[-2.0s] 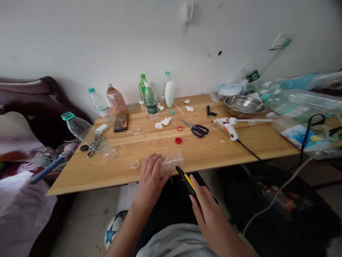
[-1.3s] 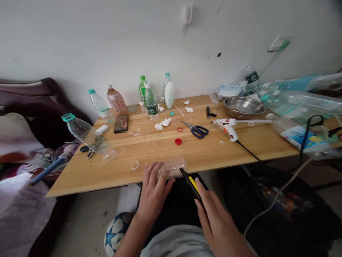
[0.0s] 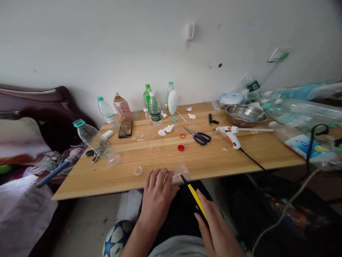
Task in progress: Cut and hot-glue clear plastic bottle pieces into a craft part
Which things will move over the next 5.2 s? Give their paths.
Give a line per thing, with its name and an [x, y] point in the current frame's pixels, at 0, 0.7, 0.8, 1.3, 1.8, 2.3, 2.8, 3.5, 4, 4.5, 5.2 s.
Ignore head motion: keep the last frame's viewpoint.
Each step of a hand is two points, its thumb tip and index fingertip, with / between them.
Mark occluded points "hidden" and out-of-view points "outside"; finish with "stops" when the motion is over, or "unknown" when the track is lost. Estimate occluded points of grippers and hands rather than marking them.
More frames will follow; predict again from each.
clear ribbed plastic bottle body: [171, 176] [172, 184] [172, 183] [168, 177] [167, 178] [169, 179] [172, 183] [170, 176] stops
yellow and black utility knife: [196, 196] [196, 195] [194, 194] [193, 197] [195, 194] [195, 196] [193, 200] [190, 196] [189, 192] [187, 192] [208, 158]
left hand: [174, 186]/[173, 172] [178, 190]/[174, 177] [176, 189]/[173, 176] [173, 186]/[171, 174] [174, 186]/[175, 175] [175, 188]/[174, 181] [177, 195]/[177, 186] [172, 189]/[170, 177] [173, 188]/[172, 176] [173, 188]/[175, 179] [170, 188]/[172, 180]
right hand: [199, 218]/[198, 192] [201, 216]/[200, 191] [201, 215]/[199, 191] [199, 216]/[196, 192] [199, 211]/[195, 189] [199, 214]/[195, 191] [199, 220]/[195, 193] [199, 222]/[196, 194] [198, 219]/[194, 190] [193, 219]/[189, 192] [201, 167]/[201, 152]

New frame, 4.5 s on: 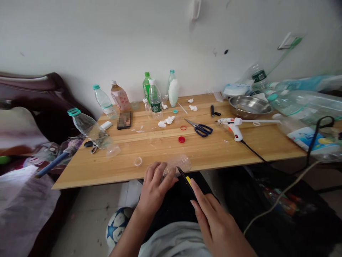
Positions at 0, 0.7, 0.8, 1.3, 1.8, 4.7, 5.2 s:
clear ribbed plastic bottle body: [173, 168] [171, 168] [178, 167] [173, 165] [167, 168] [147, 214] [151, 202]
yellow and black utility knife: [189, 182] [211, 149] [214, 151] stops
left hand: [173, 178]/[175, 169] [170, 178]/[172, 171] [168, 181]/[174, 177] [169, 176]/[148, 148] [167, 178]/[154, 147] [171, 249]/[152, 179] [147, 179]/[160, 172]
right hand: [193, 208]/[190, 182] [202, 158]/[202, 143] [186, 172]/[191, 147] [182, 172]/[188, 146] [177, 181]/[190, 156] [174, 240]/[178, 171] unknown

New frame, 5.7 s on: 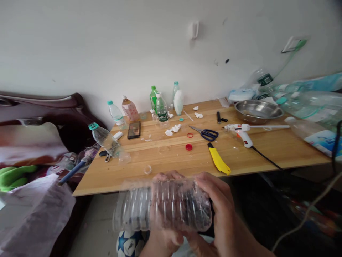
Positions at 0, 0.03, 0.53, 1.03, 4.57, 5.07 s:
clear ribbed plastic bottle body: [163, 207] [163, 207] [167, 206] [162, 204] [158, 202] [139, 179]
right hand: [186, 229]/[200, 179] [185, 229]/[199, 178] [195, 222]/[196, 175] [194, 216]/[198, 177] [185, 219]/[189, 171] unknown

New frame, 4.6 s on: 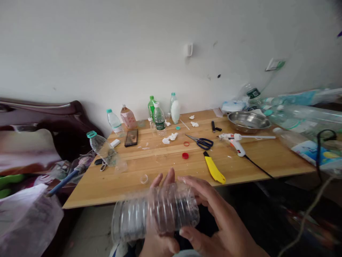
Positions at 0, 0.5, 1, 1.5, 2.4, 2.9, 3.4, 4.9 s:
clear ribbed plastic bottle body: [156, 213] [136, 189] [147, 203] [165, 180] [174, 170] [174, 173] [171, 167] [177, 178]
yellow and black utility knife: [214, 168] [214, 168] [214, 168] [214, 168] [214, 168] [214, 168] [213, 166] [193, 185]
left hand: outside/[161, 179] [147, 198]/[140, 174] [156, 220]/[147, 182] [154, 197]/[146, 166] [174, 177]/[174, 160] [178, 183]/[174, 161] [176, 174]/[175, 159] [185, 183]/[179, 168]

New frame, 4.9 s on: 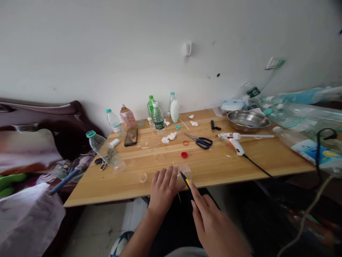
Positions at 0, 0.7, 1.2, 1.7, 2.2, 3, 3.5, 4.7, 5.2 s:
clear ribbed plastic bottle body: [174, 178] [174, 179] [175, 178] [175, 177] [175, 177] [175, 177] [173, 172] [169, 167] [170, 167]
yellow and black utility knife: [189, 184] [189, 184] [189, 184] [188, 183] [188, 180] [191, 188] [193, 195] [206, 159] [205, 153]
left hand: [182, 182]/[176, 168] [181, 184]/[178, 167] [181, 184]/[178, 168] [181, 184]/[178, 169] [180, 183]/[178, 168] [182, 186]/[177, 166] [178, 184]/[175, 162] [174, 172]/[171, 159] unknown
right hand: [195, 204]/[188, 181] [197, 200]/[189, 180] [197, 201]/[189, 181] [196, 195]/[191, 179] [193, 184]/[189, 178] [198, 205]/[191, 185] [197, 209]/[190, 188] [212, 164]/[207, 156] [214, 160]/[206, 150]

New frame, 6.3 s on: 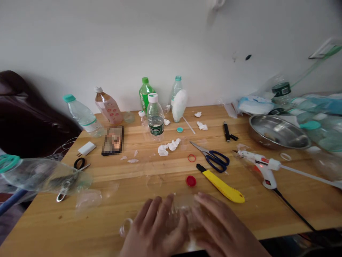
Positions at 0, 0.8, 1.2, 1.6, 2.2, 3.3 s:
clear ribbed plastic bottle body: [176, 216] [185, 238] [185, 226] [185, 223] [185, 220] [190, 223]
left hand: [172, 225]/[184, 215] [186, 247]/[195, 235] [184, 235]/[191, 220] [186, 233]/[188, 227] [187, 230]/[195, 213] [192, 232]/[196, 210]
right hand: [206, 233]/[194, 209] outside/[181, 212] [97, 149]/[95, 155] [149, 200]/[142, 192] [197, 234]/[190, 217] [211, 243]/[198, 225]

